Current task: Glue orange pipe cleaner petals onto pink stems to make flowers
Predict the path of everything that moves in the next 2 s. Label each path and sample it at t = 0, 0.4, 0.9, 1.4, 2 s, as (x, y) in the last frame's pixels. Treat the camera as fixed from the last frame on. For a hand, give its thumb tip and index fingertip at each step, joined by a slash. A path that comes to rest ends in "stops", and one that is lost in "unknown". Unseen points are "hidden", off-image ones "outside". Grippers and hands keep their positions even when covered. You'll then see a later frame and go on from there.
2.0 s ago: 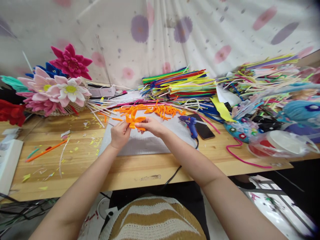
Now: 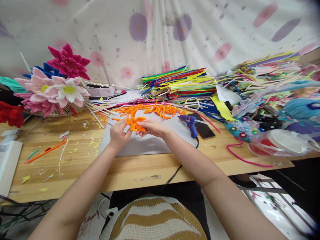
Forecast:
right hand: (137, 124)/(135, 129) (139, 126)/(138, 125) (137, 129)/(137, 128) (143, 118)/(145, 123) (141, 128)/(141, 125)

